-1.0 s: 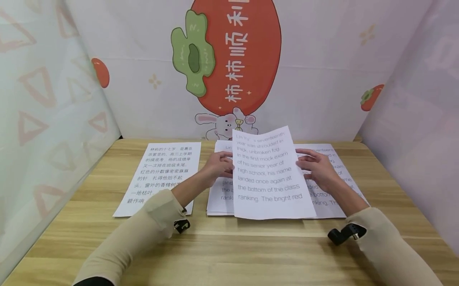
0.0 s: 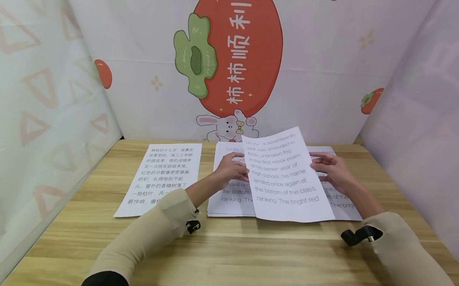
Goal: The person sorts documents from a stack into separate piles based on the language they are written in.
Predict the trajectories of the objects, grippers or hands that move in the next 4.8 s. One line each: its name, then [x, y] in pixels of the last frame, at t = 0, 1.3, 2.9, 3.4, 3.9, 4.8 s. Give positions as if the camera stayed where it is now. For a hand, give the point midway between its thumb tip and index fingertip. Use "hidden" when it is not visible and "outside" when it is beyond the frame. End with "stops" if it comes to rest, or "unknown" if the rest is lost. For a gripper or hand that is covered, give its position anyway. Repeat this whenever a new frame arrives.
white sheet with English text: [284, 174] [308, 180] [330, 177] [329, 179] [325, 181] [325, 181]
left hand: [246, 163] [272, 170] [301, 176] [303, 179] [298, 180] [268, 172]
right hand: [311, 160] [331, 162] [354, 161] [355, 162] [352, 165] [305, 164]

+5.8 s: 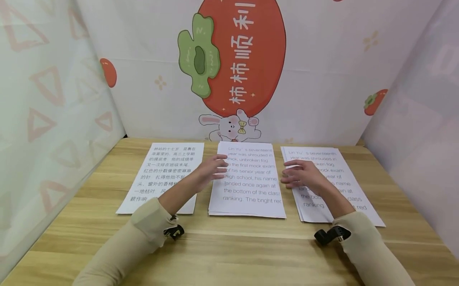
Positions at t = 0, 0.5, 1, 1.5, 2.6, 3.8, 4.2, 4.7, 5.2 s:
white sheet with English text: [247, 177] [247, 177] [247, 177] [247, 177] [248, 170] [245, 169] [237, 168] [243, 167] [263, 169]
left hand: [226, 161] [217, 163] [215, 164] [216, 164] [217, 161] [214, 158] [206, 157] [210, 157] [232, 159]
right hand: [286, 168] [285, 169] [283, 169] [284, 167] [277, 164] [276, 161] [269, 160] [275, 157] [291, 157]

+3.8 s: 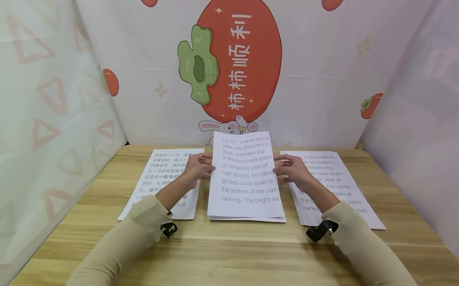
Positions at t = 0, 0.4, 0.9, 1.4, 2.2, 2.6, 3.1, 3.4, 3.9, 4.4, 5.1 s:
white sheet with English text: [244, 173] [237, 172] [242, 171] [262, 173] [290, 174] [301, 176] [315, 177] [320, 177] [326, 178] [327, 183] [325, 186]
left hand: [214, 163] [205, 162] [210, 162] [232, 164] [259, 163] [271, 164] [284, 167] [291, 169] [297, 170] [297, 172] [295, 174]
right hand: [274, 165] [268, 164] [273, 161] [290, 161] [318, 161] [329, 162] [341, 160] [346, 160] [353, 161] unknown

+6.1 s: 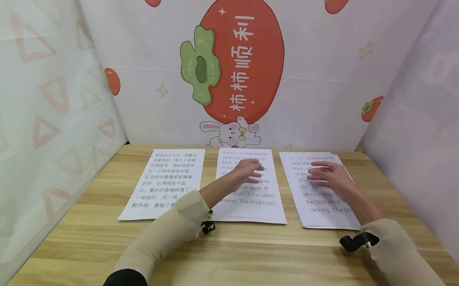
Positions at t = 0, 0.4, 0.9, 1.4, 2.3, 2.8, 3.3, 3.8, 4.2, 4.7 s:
left hand: [262, 166] [248, 165] [232, 164] [217, 166] stops
right hand: [313, 167] [296, 165] [287, 166] [284, 169] [282, 169] [281, 168] [279, 169] stops

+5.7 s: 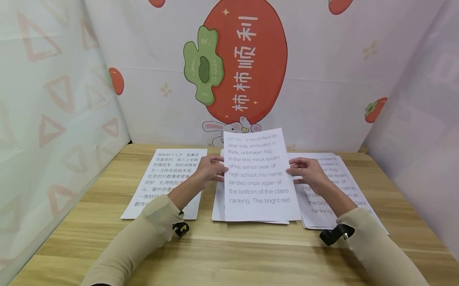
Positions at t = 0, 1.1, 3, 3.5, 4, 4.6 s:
white sheet with English text: [259, 174] [290, 176] [329, 185] [330, 189] stops
left hand: [227, 165] [254, 164] [299, 179] [302, 182] [299, 184] [276, 177]
right hand: [289, 168] [317, 166] unknown

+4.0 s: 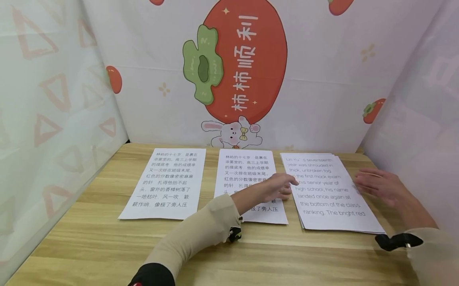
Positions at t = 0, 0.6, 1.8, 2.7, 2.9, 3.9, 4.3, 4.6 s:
left hand: [299, 185] [276, 177] [222, 164] [214, 165] stops
right hand: [360, 173] [328, 172] [289, 174] [285, 173] [285, 172] [281, 173] [275, 173] [274, 170]

